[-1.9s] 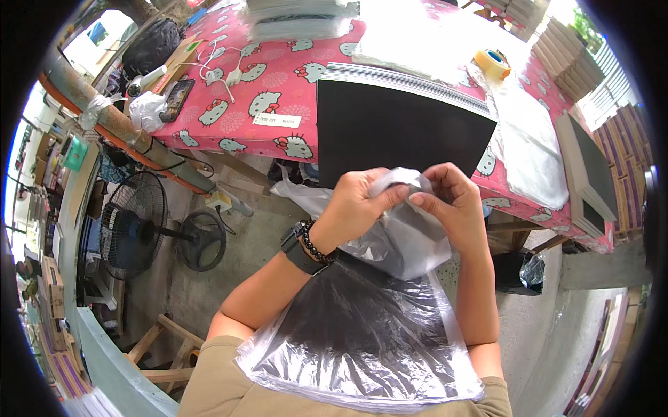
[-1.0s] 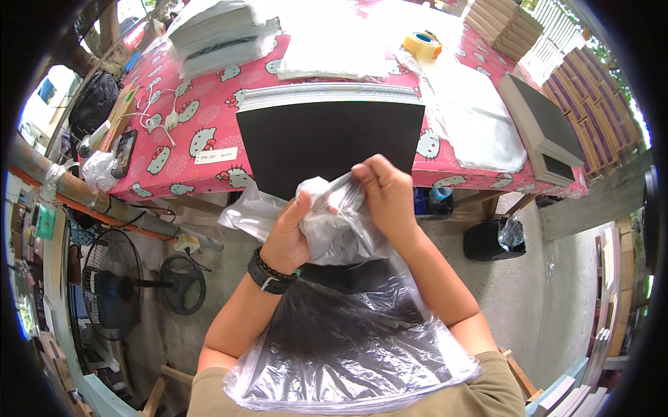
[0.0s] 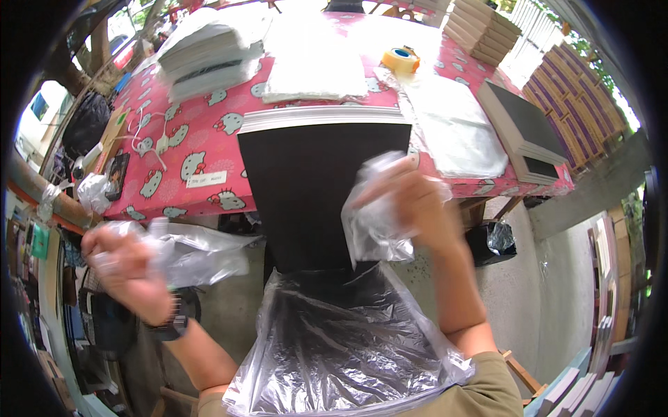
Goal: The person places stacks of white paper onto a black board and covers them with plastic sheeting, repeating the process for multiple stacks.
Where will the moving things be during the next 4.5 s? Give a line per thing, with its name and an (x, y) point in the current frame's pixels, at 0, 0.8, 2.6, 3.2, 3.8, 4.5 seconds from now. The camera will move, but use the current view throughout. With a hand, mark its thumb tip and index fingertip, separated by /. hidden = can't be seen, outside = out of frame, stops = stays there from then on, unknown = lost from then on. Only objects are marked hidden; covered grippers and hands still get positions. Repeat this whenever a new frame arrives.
clear plastic bag: (378, 214) (342, 220) (337, 182) (336, 210) (346, 343) (346, 343)
clear plastic bag: (193, 253) (251, 217) (240, 217) (245, 273) (245, 238) (282, 224)
black and white board: (318, 182) (318, 182) (335, 217) (334, 218) (346, 343) (346, 343)
left hand: (95, 264)/(107, 250) (236, 258)/(256, 235) (235, 169)/(237, 139) (245, 242)/(250, 243) (228, 233)/(219, 228) (272, 180)/(301, 161)
right hand: (408, 180)/(394, 189) (437, 164)/(421, 160) (441, 166)/(439, 147) (420, 227)/(415, 222) (408, 236)/(401, 231) (327, 235)/(329, 214)

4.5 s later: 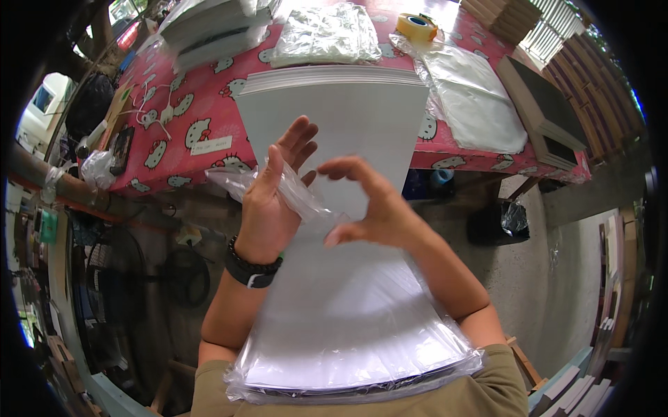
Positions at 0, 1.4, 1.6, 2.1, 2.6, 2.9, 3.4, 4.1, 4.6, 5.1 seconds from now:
clear plastic bag: (282, 190) (299, 204) (317, 207) (326, 207) (328, 214) (331, 216) (386, 214) (337, 229) (293, 232) (294, 249)
left hand: (270, 143)/(302, 125) (333, 183)/(337, 196) (331, 181)/(334, 189) (319, 177)/(317, 194) (330, 189)/(332, 205) (318, 180)/(324, 195) (307, 271)/(311, 279) (197, 229)/(226, 213) (163, 220)/(204, 164) (177, 214)/(207, 188)
right hand: (331, 202)/(333, 180) (366, 165)/(363, 174) (373, 163)/(365, 172) (367, 164)/(363, 176) (359, 174)/(353, 176) (356, 187)/(352, 190) (457, 148)/(443, 157) (436, 186)/(424, 189) (391, 291)/(370, 285) (416, 275)/(380, 267)

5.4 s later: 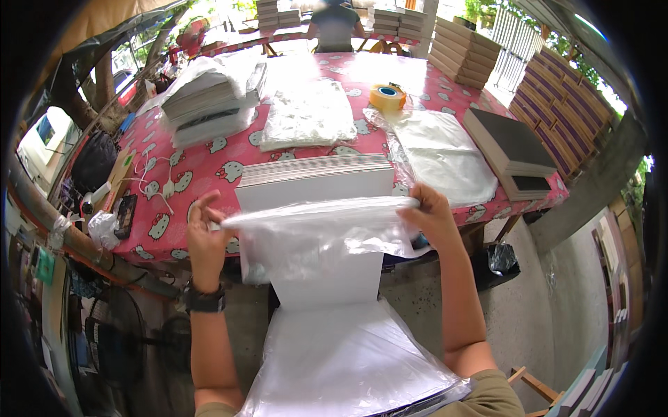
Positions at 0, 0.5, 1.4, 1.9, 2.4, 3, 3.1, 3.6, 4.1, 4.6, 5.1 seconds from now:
clear plastic bag: (324, 231) (322, 244) (320, 261) (340, 359) (343, 353) (324, 348) (341, 363) (347, 366) stops
black and white board: (322, 240) (322, 265) (323, 261) (345, 356) (347, 350) (326, 351) (342, 365) (347, 366) stops
left hand: (236, 225)/(220, 196) (211, 236)/(225, 230) (264, 296)/(265, 292) (285, 307)/(288, 304) (296, 305)/(290, 307) (290, 375)/(316, 346) (308, 358)/(318, 336) (284, 306)/(284, 302) (291, 315)/(290, 311) (293, 316)/(291, 310) (283, 308)/(284, 301)
right hand: (409, 205)/(405, 183) (409, 208)/(401, 205) (402, 254)/(398, 248) (391, 282)/(390, 278) (390, 284)/(389, 282) (399, 370)/(356, 368) (364, 350)/(344, 340) (428, 197)/(429, 194) (439, 182)/(441, 176) (440, 186)/(455, 172) (495, 159)/(497, 155)

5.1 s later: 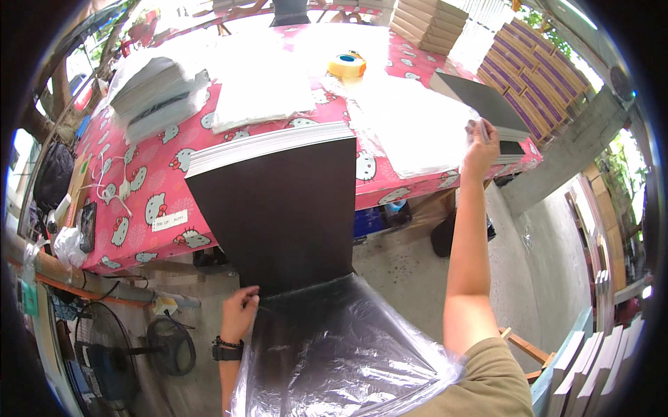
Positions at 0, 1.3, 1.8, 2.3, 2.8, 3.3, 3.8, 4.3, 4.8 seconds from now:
clear plastic bag: (423, 130) (302, 288) (302, 292) (298, 292) (324, 248) (354, 226) (281, 315) (254, 324) (255, 326)
clear plastic bag: (423, 130) (290, 285) (291, 288) (288, 291) (276, 286) (125, 255) (218, 235) (211, 253) (211, 272)
left hand: (257, 298)/(256, 290) (286, 261)/(288, 245) (278, 257)/(280, 250) (266, 251)/(278, 258) (218, 265)/(225, 259) (189, 291)/(169, 264) (179, 296)/(209, 287) (150, 295)/(164, 270) (147, 311)/(158, 274)
right hand: (469, 124)/(471, 120) (300, 252)/(295, 242) (292, 254)/(294, 254) (288, 248)/(291, 249) (389, 201)/(378, 209) (305, 242)/(292, 238) (366, 315)/(348, 311) (365, 352)/(335, 341) (388, 337)/(367, 337)

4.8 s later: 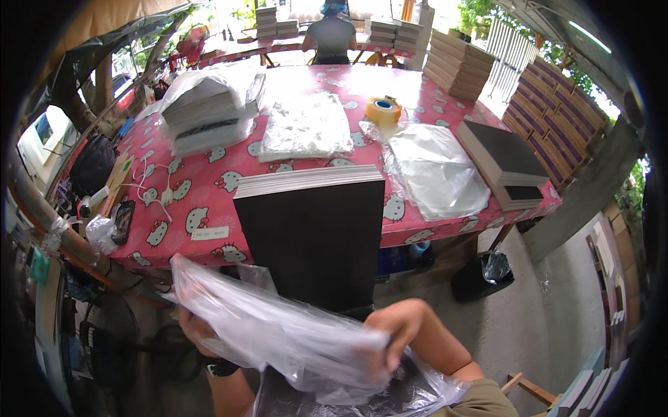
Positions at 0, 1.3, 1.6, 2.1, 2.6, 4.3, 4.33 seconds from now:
black and white board: (313, 242) (318, 304) (333, 348) (333, 350) (343, 393) stops
clear plastic bag: (287, 332) (318, 304) (333, 348) (333, 350) (343, 393) stops
clear plastic bag: (250, 281) (255, 339) (256, 305) (197, 279) (304, 266) (319, 305) (336, 305)
left hand: (182, 304)/(200, 274) (262, 320)/(262, 318) (269, 306)/(258, 301) (154, 243)/(164, 234) (293, 235)/(317, 217) (202, 278)/(244, 274) (207, 287)/(250, 285)
right hand: (403, 355)/(385, 354) (388, 292)/(386, 290) (376, 294)/(378, 289) (365, 313)/(358, 318) (316, 253)/(314, 249) (424, 295)/(398, 298) (438, 260)/(405, 263)

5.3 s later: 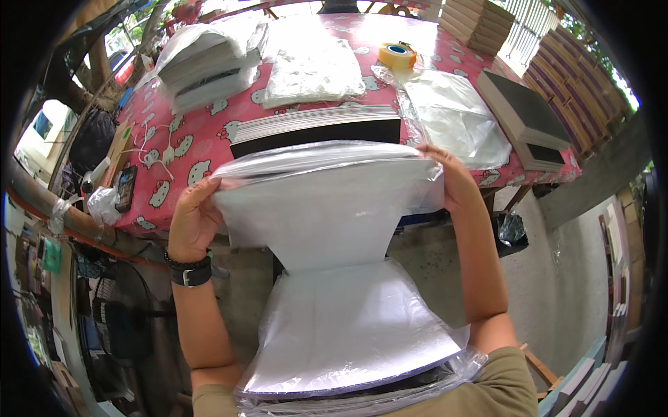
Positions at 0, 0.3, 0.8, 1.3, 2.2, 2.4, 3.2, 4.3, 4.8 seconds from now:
clear plastic bag: (329, 188) (324, 213) (343, 332) (355, 335) stops
black and white board: (329, 214) (324, 219) (343, 332) (355, 335) stops
clear plastic bag: hidden hidden (460, 122) (460, 122) (460, 122) (462, 121) (422, 193) (339, 244) (461, 193)
clear plastic bag: hidden hidden hidden hidden hidden (462, 121) (415, 198) (327, 250) (237, 250)
left hand: (213, 181)/(223, 177) (254, 249)/(260, 243) (276, 260)/(270, 262) (267, 252)/(267, 255) (258, 244)/(257, 243) (257, 249)/(258, 249) (343, 235)/(341, 228) (278, 207)/(296, 212) (127, 280)/(136, 273)
right hand: (418, 155)/(412, 153) (412, 219)/(407, 213) (389, 241)/(390, 238) (439, 145)/(439, 140) (451, 135)/(472, 134) (448, 135)/(453, 133) (339, 216)/(346, 210) (339, 233)/(331, 234) (545, 172)/(537, 168)

